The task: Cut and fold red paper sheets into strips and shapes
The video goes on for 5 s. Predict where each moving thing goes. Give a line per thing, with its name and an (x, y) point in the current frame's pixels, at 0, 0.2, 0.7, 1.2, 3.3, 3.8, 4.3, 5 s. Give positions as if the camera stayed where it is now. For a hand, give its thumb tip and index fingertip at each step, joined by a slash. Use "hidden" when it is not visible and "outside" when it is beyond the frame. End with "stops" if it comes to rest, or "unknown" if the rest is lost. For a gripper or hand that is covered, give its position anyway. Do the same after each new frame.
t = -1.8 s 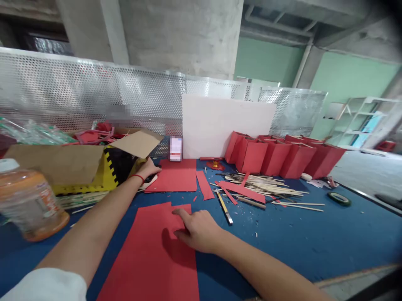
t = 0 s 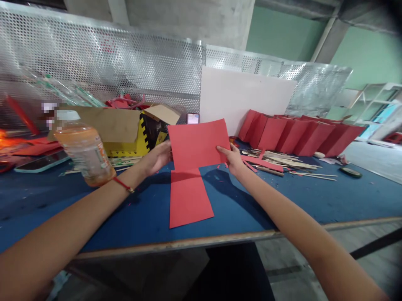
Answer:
single red paper sheet: (189, 198) (189, 198) (189, 198) (189, 198) hidden (205, 136) (202, 156) (196, 150)
left hand: (177, 143)/(182, 142) (185, 140)/(181, 137) (190, 144)/(187, 140) (191, 146)/(189, 143) unknown
right hand: (216, 146)/(219, 143) (213, 151)/(215, 146) (215, 147)/(215, 145) (212, 151)/(213, 149) unknown

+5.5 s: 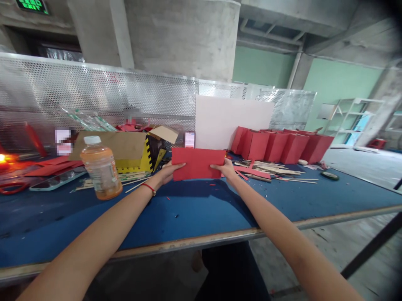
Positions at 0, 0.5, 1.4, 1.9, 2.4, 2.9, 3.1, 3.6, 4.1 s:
stack of red paper sheets: (199, 164) (199, 164) (204, 151) (202, 156) (199, 153) (199, 157) (203, 158) (196, 156) (197, 164)
single red paper sheet: (199, 165) (199, 165) (205, 152) (205, 157) (206, 154) (204, 157) (209, 158) (197, 156) (197, 165)
left hand: (187, 165)/(186, 159) (190, 166)/(190, 163) (196, 157)/(193, 155) (202, 167)/(196, 160) (201, 165)/(194, 160) (202, 172)/(196, 163) (201, 174)/(198, 164) (184, 159)/(180, 154) (189, 165)/(187, 159)
right hand: (209, 166)/(212, 160) (211, 165)/(214, 159) (209, 159)/(210, 157) (210, 158)/(210, 157) (207, 158)/(207, 157) (206, 162)/(207, 161) (211, 158)/(212, 157) (219, 160)/(220, 156) (215, 176)/(215, 173)

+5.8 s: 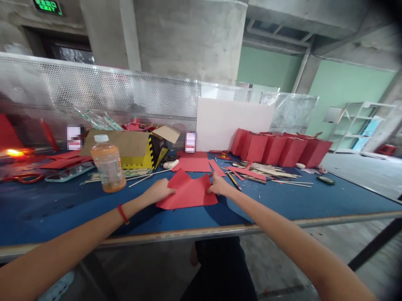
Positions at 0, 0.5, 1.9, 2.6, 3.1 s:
yellow utility knife: (234, 181) (234, 181) (222, 175) (219, 166) (217, 178)
left hand: (177, 190)/(170, 187) (176, 191)/(172, 175) (204, 196)/(210, 187) stops
right hand: (208, 194)/(209, 178) (210, 193)/(208, 191) (228, 182)/(225, 179) (217, 170)/(217, 172) (216, 180)/(213, 182)

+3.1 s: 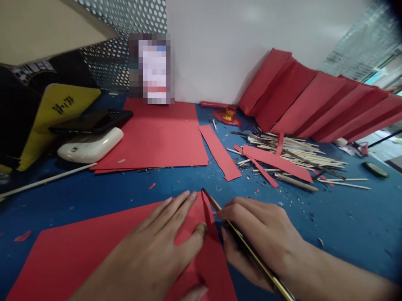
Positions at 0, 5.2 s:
left hand: (192, 276)/(204, 230) (196, 275)/(212, 250)

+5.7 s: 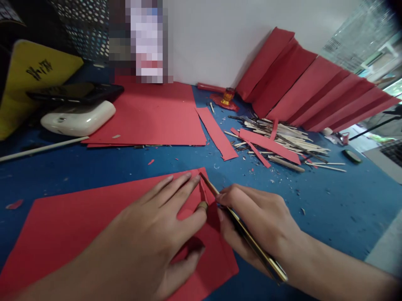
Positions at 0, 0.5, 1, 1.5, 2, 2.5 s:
yellow utility knife: (244, 230) (238, 221) (234, 224) (227, 233) (231, 241) (220, 228)
right hand: (227, 215)/(220, 218) (221, 207)/(221, 220) (217, 206)/(216, 220) (214, 219)/(213, 232) (220, 228)/(216, 245) (222, 241)/(222, 260)

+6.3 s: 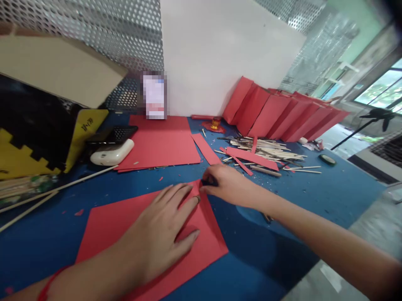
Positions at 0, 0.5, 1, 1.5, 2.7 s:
stack of red paper sheets: (151, 238) (168, 226) (186, 205) (206, 232) (193, 235)
single red paper sheet: (151, 237) (164, 209) (236, 143) (222, 208) (222, 208)
left hand: (194, 227)/(200, 199) (192, 222)/(190, 194) (191, 220)/(190, 200) (184, 289)/(197, 258) outside
right hand: (203, 188)/(206, 185) (198, 175)/(215, 181) (266, 119)/(283, 130) (207, 294)/(217, 285) (234, 265)/(244, 274)

